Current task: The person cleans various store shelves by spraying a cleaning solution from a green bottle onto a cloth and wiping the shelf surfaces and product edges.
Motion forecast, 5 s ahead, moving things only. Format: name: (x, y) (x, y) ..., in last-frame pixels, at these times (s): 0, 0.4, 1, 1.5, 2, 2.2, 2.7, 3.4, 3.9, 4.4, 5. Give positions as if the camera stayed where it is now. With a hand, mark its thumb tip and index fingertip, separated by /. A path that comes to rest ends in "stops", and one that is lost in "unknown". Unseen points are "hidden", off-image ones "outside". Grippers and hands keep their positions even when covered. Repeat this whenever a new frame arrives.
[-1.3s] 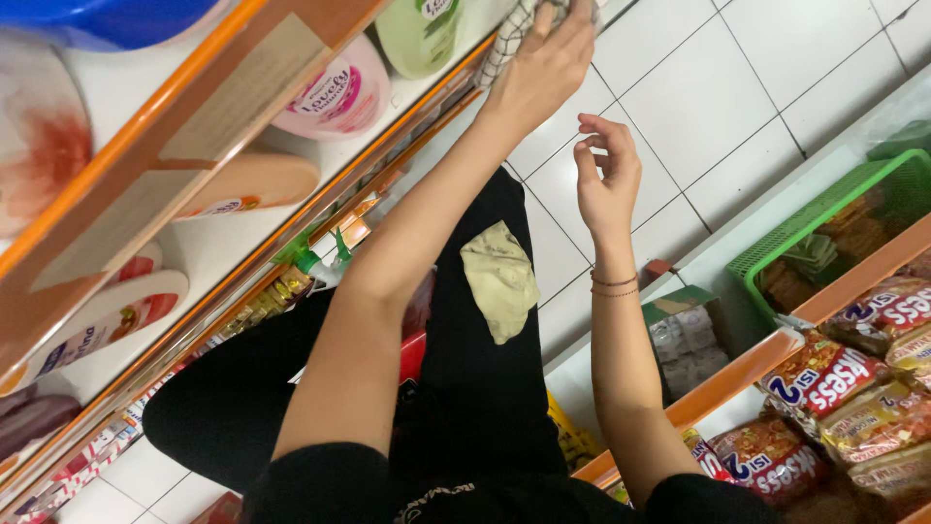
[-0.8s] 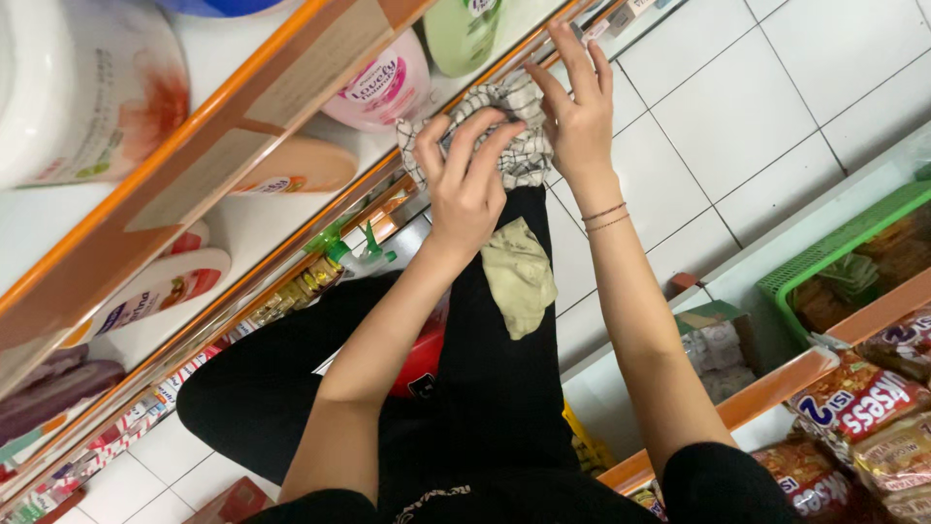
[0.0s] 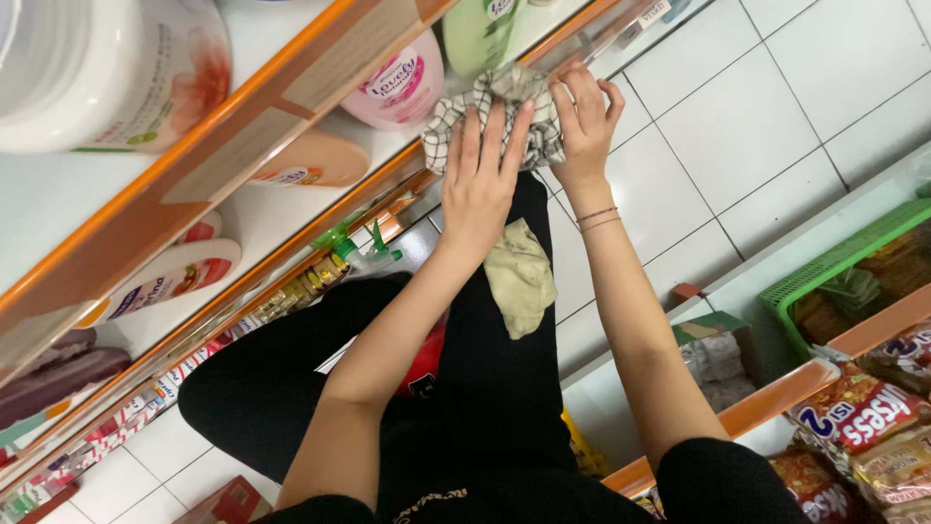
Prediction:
white checkered cloth: (492, 124) (510, 116) (581, 60) (627, 36) (478, 139) (441, 169) (340, 238) (205, 329) (141, 376) (122, 399) (105, 418)
left hand: (507, 154)/(522, 103) (514, 139)/(524, 92) (583, 78)/(596, 29) (606, 56)/outside (481, 162)/(486, 120) (444, 190)/(444, 153) (355, 251)/(338, 223) (222, 335)/(194, 321) (158, 380)/(129, 370) (136, 401)/(110, 394) (104, 426)/(74, 422)
right hand: (548, 109)/(552, 86) (568, 124)/(568, 90) (619, 147)/(628, 112) (627, 143)/(637, 106) (597, 135)/(599, 100) (563, 145)/(557, 116) (408, 224)/(379, 213) (265, 295)/(228, 299) (196, 346)/(161, 354) stops

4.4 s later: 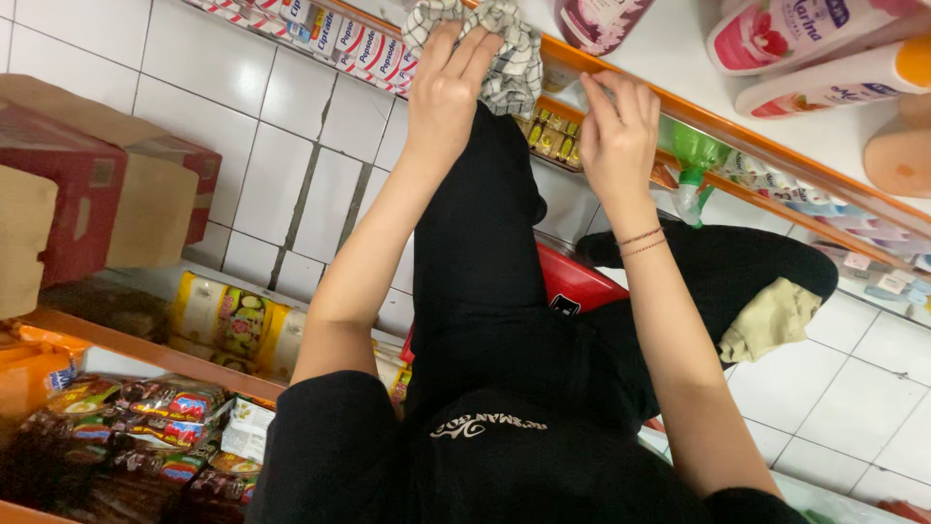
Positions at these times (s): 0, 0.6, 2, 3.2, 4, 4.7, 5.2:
white checkered cloth: (483, 51) (431, 35) (432, 48) (825, 303) (839, 367) (869, 179) (818, 147)
pale green cloth: (768, 320) (768, 320) (768, 320) hidden (849, 336) (838, 246) (871, 188)
left hand: (479, 68)/(493, 35) (409, 36)/outside (421, 89)/(419, 26) (767, 291)/(784, 248) (836, 365)/(844, 348) (757, 305)/(829, 300) (790, 232)/(859, 223)
right hand: (595, 113)/(587, 77) (591, 111)/(585, 79) (592, 124)/(598, 89) (876, 327)/(923, 308) (863, 375)/(889, 374) (874, 282)/(852, 243) (846, 230)/(848, 208)

